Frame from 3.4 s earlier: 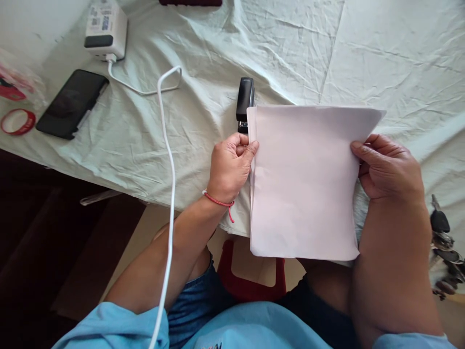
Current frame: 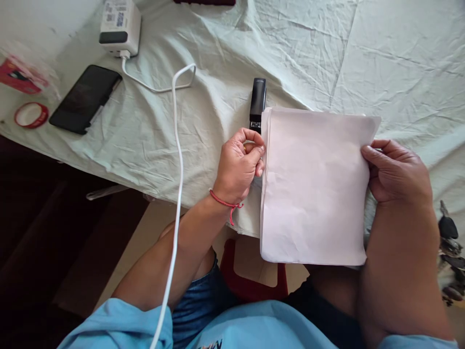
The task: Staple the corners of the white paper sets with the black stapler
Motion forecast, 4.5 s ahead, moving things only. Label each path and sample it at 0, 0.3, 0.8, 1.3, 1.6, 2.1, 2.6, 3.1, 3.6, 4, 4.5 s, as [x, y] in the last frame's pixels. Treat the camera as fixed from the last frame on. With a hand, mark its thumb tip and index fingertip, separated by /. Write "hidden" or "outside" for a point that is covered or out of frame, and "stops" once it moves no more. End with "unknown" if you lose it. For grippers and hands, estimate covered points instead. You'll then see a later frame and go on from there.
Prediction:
stack of white paper sheets: [315, 187] [315, 187] [313, 187] [312, 188] [312, 190] [312, 190] [314, 189] [314, 189] [314, 190] [310, 177] [298, 98]
left hand: [261, 148]/[259, 144] [261, 147]/[263, 142] [277, 137]/[260, 140] [269, 139]/[266, 146] [271, 143]/[261, 147] [269, 139]/[264, 138] [265, 138]/[268, 141] [267, 141]/[269, 142] [277, 128]/[282, 138] [280, 124]/[279, 133] [225, 87]/[234, 94]
right hand: [359, 151]/[369, 147] [360, 152]/[370, 147] [358, 152]/[369, 147] [356, 152]/[367, 147] [354, 150]/[363, 150] [355, 150]/[366, 148] [362, 148]/[373, 151] [364, 147]/[376, 148] [363, 146]/[374, 148] [365, 143]/[358, 142] [419, 151]/[373, 129]

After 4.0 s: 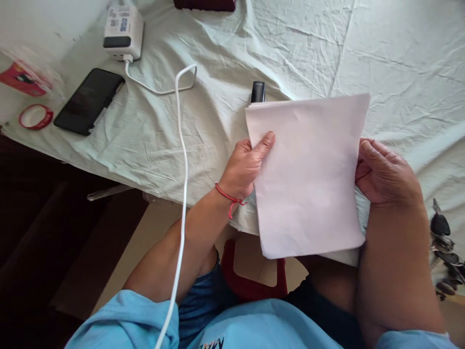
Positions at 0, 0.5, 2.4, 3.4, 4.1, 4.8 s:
stack of white paper sheets: [307, 176] [294, 101] [326, 110] [302, 196] [300, 192] [307, 185]
black stapler: [258, 93] [258, 93] [258, 93] [258, 93] [258, 93] [260, 104]
left hand: [278, 126]/[277, 134] [226, 90]/[234, 97] unknown
right hand: [359, 143]/[353, 142] [407, 150]/[366, 130] [361, 154]/[367, 148] [325, 167]/[321, 168] [326, 168]/[326, 172] [332, 162]/[333, 166]

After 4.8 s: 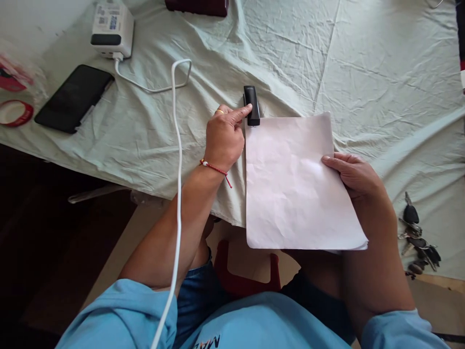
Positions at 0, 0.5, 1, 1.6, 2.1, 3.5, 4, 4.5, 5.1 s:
stack of white paper sheets: [296, 182] [297, 183] [298, 182] [314, 169] [311, 160] [312, 166] [313, 164] [309, 170] [312, 163]
left hand: [238, 124]/[252, 108] [238, 127]/[253, 114] [241, 129]/[253, 114] [249, 124]/[249, 108] [276, 132]/[267, 153] [260, 149]/[262, 141] [270, 144]/[268, 148] [263, 150]/[263, 142] [265, 149]/[274, 143]
right hand: [318, 160]/[320, 164] [319, 160]/[320, 164] [320, 160]/[321, 164] [340, 153]/[340, 149] [342, 150]/[341, 142] [340, 155]/[346, 145] stops

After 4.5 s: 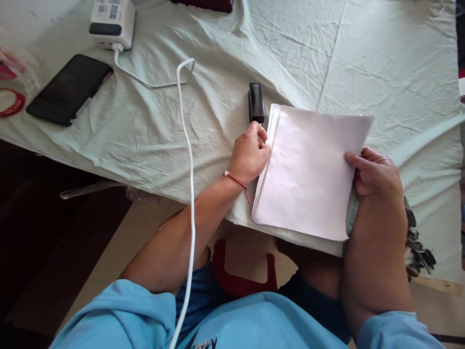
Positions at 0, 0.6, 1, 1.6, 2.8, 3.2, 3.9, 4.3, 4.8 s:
left hand: [265, 150]/[266, 142] [268, 150]/[278, 143] [276, 143]/[277, 150] [277, 146]/[272, 147] [268, 145]/[273, 143] [273, 143]/[270, 148] [270, 142]/[266, 146] [269, 150]/[270, 149] [267, 143]/[267, 153]
right hand: [343, 156]/[347, 149] [345, 156]/[348, 149] [343, 157]/[348, 150] [343, 155]/[348, 150] [349, 155]/[357, 154] [347, 154]/[355, 153] stops

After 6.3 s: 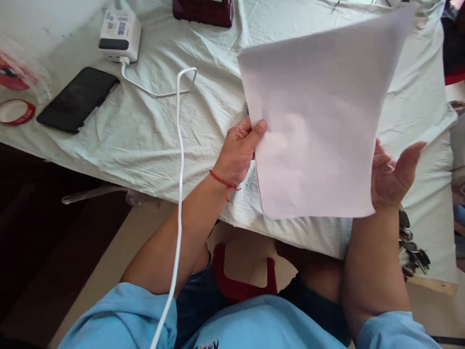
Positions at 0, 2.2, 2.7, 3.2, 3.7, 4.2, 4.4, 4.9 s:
stack of white paper sheets: [318, 128] [323, 141] [299, 191] [292, 192] [292, 188] [292, 190] [293, 185] [298, 184]
left hand: [270, 116]/[272, 120] [260, 141]/[256, 143] [263, 171]/[257, 175] [261, 169]/[260, 167] [244, 141]/[240, 127] [240, 138]/[240, 124] [240, 136]/[237, 121] [237, 134]/[253, 120]

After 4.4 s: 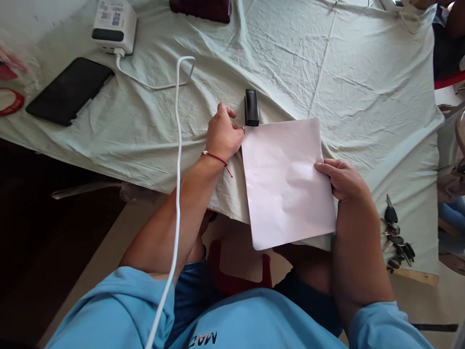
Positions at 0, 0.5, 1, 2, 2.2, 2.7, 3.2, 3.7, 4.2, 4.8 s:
stack of white paper sheets: [288, 181] [294, 181] [298, 173] [316, 156] [316, 158] [316, 153] [310, 156] [302, 165] [301, 167] [305, 178]
left hand: [237, 133]/[235, 117] [234, 130]/[250, 117] unknown
right hand: [313, 167]/[312, 170] [314, 164]/[315, 167] [321, 161]/[320, 159] [340, 154]/[338, 147] [341, 155]/[340, 148] [341, 153]/[340, 145] [335, 153]/[334, 145] [325, 157]/[324, 153] [322, 161]/[323, 159] [325, 165]/[326, 163]

